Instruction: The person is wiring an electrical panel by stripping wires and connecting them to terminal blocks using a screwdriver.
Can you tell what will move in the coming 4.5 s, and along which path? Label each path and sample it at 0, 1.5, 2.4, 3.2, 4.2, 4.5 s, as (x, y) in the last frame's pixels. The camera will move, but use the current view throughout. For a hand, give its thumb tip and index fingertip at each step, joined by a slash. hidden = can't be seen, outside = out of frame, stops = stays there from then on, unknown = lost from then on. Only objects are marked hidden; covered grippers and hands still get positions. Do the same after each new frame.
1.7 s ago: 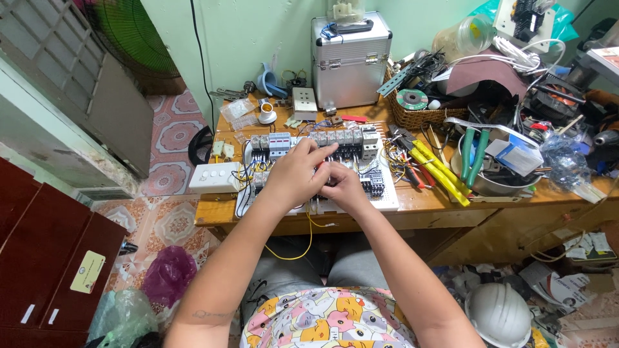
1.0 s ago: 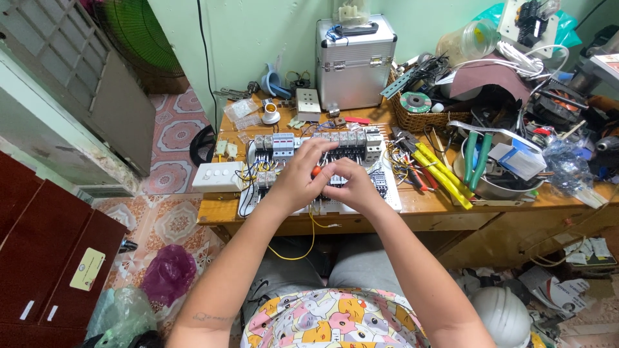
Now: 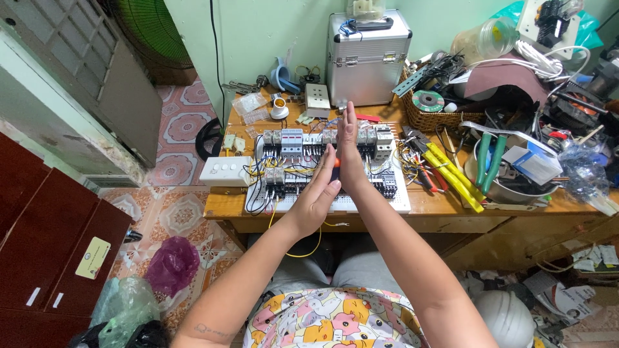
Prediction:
left hand: (338, 183)/(332, 149) (341, 166)/(344, 163) (348, 165)/(336, 166) (345, 167)/(334, 168) (341, 165)/(338, 147) (339, 162)/(339, 147)
right hand: (351, 125)/(353, 102) (331, 179)/(334, 173) (324, 203)/(331, 210) (326, 213)/(326, 217) (335, 189)/(340, 163) (336, 178)/(334, 149)

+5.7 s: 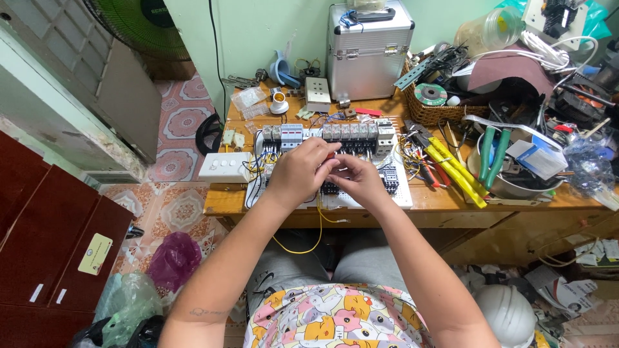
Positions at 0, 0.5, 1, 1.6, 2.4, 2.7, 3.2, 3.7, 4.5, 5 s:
left hand: (336, 160)/(337, 148) (335, 158)/(334, 148) (334, 164)/(337, 145) (333, 159)/(329, 151) (330, 155)/(330, 146) (334, 156)/(333, 147) (331, 158)/(324, 152) (340, 161)/(338, 153) (337, 161)/(329, 154) (334, 165)/(336, 153)
right hand: (326, 176)/(326, 159) (327, 176)/(328, 164) (327, 176)/(327, 166) (326, 175)/(327, 167) (328, 174)/(326, 163) (331, 175)/(331, 165) stops

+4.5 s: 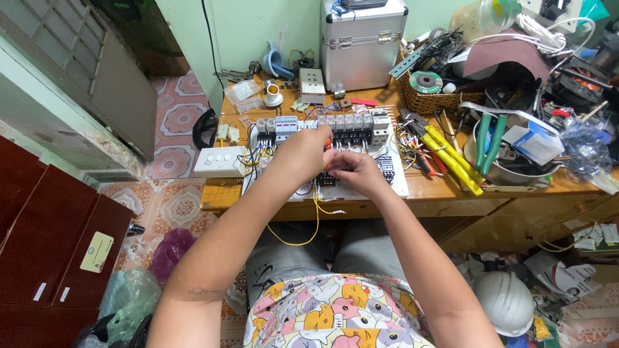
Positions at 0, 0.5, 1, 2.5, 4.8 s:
right hand: (328, 175)/(325, 164) (326, 173)/(324, 160) (331, 173)/(329, 161) (328, 175)/(326, 165) (466, 18)/(473, 26)

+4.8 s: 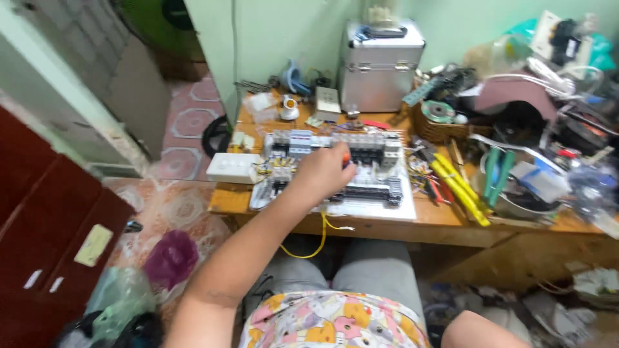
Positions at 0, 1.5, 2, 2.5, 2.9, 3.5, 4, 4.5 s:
orange and blue screwdriver: (345, 161) (351, 171) (343, 158) (332, 173) (334, 174) (331, 173) (338, 175) (341, 173)
left hand: (352, 165)/(342, 162) (357, 174)/(353, 169) (357, 163)/(350, 158) (342, 177)/(337, 173) (345, 179)/(340, 174) (342, 178)/(335, 175) (344, 183)/(345, 170) (352, 176)/(355, 159)

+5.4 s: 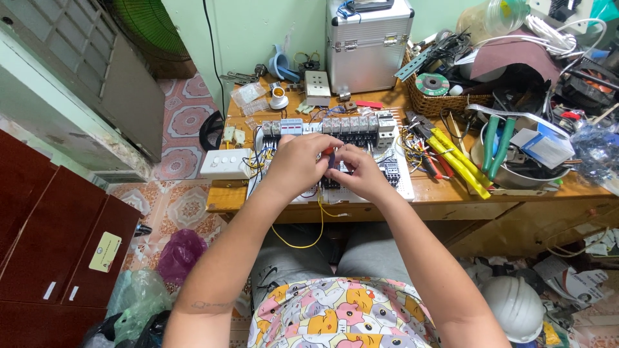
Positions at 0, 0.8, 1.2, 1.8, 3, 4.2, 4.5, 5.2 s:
left hand: (329, 157)/(340, 145) (337, 157)/(339, 153) (338, 162)/(350, 156) (330, 159)/(341, 150) (339, 157)/(342, 141) (338, 160)/(338, 142) (337, 160)/(335, 147) (341, 159)/(344, 149)

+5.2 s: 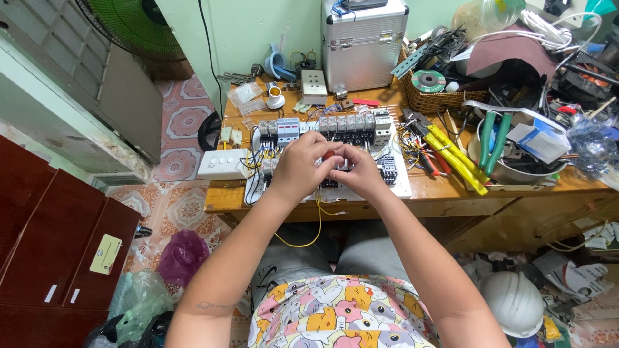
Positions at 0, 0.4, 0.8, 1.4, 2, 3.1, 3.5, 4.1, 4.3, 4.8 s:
orange and blue screwdriver: (329, 158) (329, 156) (331, 156) (329, 157) (329, 154) (336, 157) (334, 153) (337, 153) (339, 154) (272, 143)
left hand: (338, 158)/(340, 147) (339, 158)/(338, 146) (342, 156)/(342, 142) (339, 157)/(339, 143) (337, 154)/(339, 140) (344, 159)/(347, 140) (335, 156)/(345, 138) (337, 157)/(349, 139) (342, 161)/(345, 135) (269, 144)/(263, 135)
right hand: (324, 173)/(330, 162) (326, 172)/(327, 161) (329, 170)/(329, 157) (330, 173)/(330, 161) (330, 171)/(329, 165) (329, 173)/(337, 168) (327, 172)/(330, 168) (331, 174)/(335, 169) (331, 173)/(335, 168) (337, 183)/(338, 169)

